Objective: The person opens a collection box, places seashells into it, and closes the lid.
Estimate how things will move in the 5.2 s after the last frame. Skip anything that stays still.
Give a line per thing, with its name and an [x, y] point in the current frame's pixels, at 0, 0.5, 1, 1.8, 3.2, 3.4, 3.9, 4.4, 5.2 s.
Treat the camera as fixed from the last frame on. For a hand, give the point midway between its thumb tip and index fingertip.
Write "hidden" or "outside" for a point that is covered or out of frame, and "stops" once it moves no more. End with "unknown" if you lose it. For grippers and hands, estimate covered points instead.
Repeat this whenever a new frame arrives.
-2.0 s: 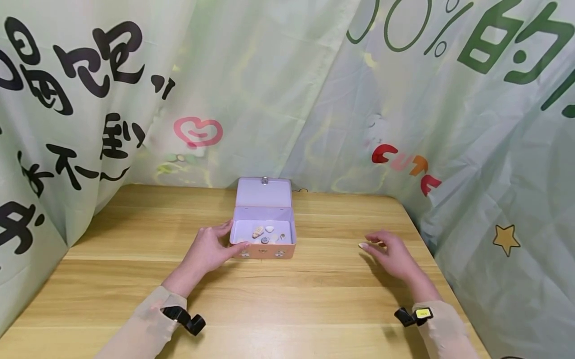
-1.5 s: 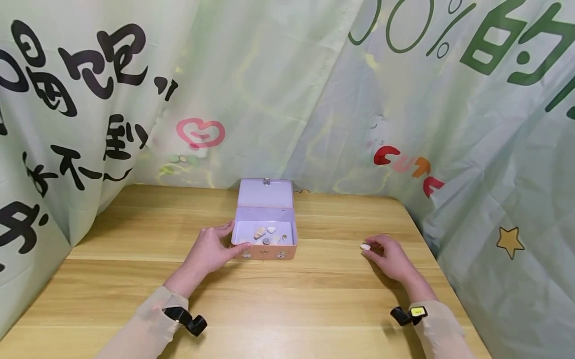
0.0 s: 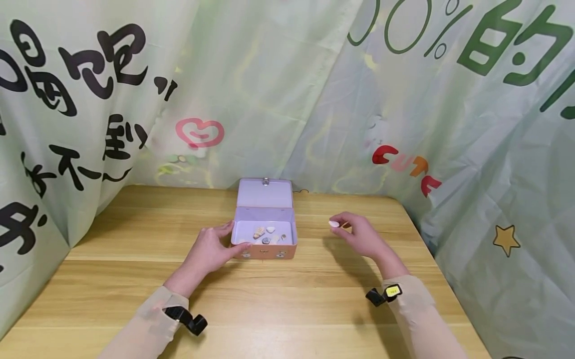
small white seashell: [334, 223] [316, 218] [301, 214] [273, 221] [271, 237] stops
left hand: [246, 234] [245, 233] [245, 234] [246, 234] [241, 223] [241, 212] [239, 194] [242, 192] [243, 188]
right hand: [336, 226] [318, 221] [301, 217] [274, 224] [284, 215] [287, 209] [296, 199] [298, 196] [297, 193]

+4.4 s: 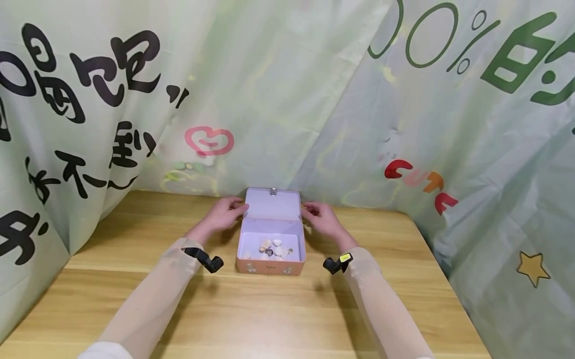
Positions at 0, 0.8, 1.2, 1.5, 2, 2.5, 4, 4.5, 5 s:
pink tin box with hinged lid: [272, 234] [272, 231] [273, 229] [273, 228] [274, 228] [273, 229] [272, 238] [270, 241] [269, 246]
left hand: [249, 203] [251, 199] [251, 197] [251, 195] [252, 196] [254, 196] [254, 209] [253, 215] [254, 225]
right hand: [307, 208] [305, 205] [307, 203] [308, 202] [309, 203] [310, 206] [297, 225] [282, 229] [281, 243]

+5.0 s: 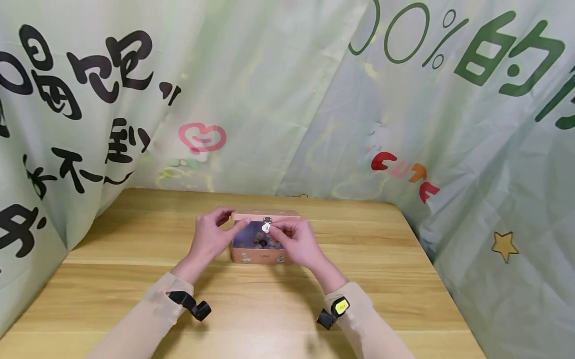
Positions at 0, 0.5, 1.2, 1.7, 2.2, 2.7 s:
left hand: [247, 216] [246, 229] [246, 240] stops
right hand: [272, 232] [271, 249] [270, 262] stops

